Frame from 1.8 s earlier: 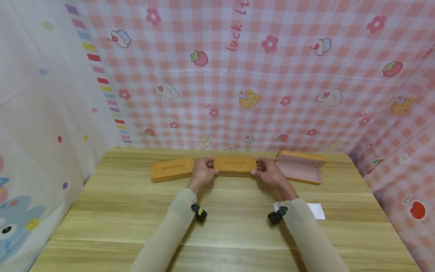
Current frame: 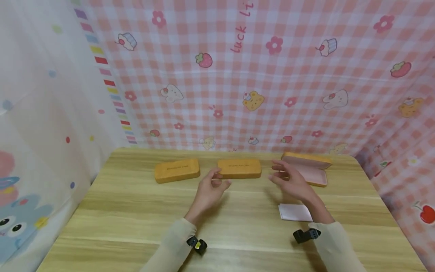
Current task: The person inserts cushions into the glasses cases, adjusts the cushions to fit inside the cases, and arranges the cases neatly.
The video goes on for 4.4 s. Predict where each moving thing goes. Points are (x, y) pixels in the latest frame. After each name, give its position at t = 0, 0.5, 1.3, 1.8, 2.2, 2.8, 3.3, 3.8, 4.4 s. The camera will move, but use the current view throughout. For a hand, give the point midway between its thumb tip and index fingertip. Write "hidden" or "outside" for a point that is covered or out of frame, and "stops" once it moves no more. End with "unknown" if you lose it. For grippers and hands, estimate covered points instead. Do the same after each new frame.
left hand: (225, 172) (241, 180) (271, 195) (277, 201) (279, 204) (278, 208) (278, 208) (276, 203) (275, 207)
right hand: (267, 166) (288, 172) (312, 191) (317, 203) (318, 204) (318, 204) (318, 204) (313, 201) (314, 200)

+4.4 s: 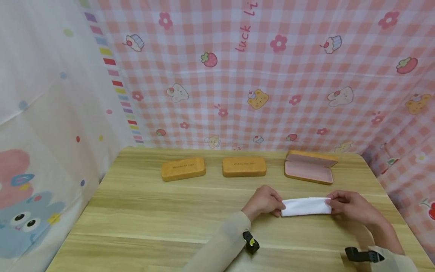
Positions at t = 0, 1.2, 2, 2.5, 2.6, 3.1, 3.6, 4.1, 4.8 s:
white folded cloth cushion: (307, 206) (305, 195) (307, 185) (309, 179) (310, 177) (311, 172) stops
left hand: (280, 204) (279, 190) (280, 179) (283, 172) (283, 171) (286, 166) (287, 165) (286, 164) (283, 167)
right hand: (320, 198) (317, 190) (321, 182) (322, 177) (322, 175) (323, 169) (323, 167) (322, 169) (322, 171)

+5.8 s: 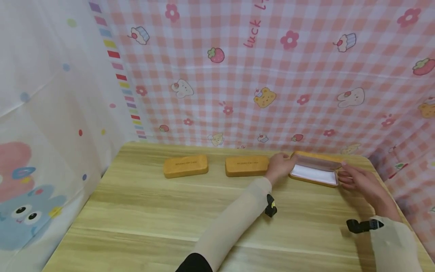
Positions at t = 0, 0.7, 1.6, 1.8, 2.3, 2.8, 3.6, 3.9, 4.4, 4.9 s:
left hand: (289, 154) (292, 154) (292, 155) (292, 156) (291, 160) (290, 163) (288, 166) (287, 166) (289, 165) (263, 161)
right hand: (335, 164) (333, 162) (334, 163) (335, 165) (331, 168) (330, 171) (329, 175) (329, 177) (332, 172) (328, 170)

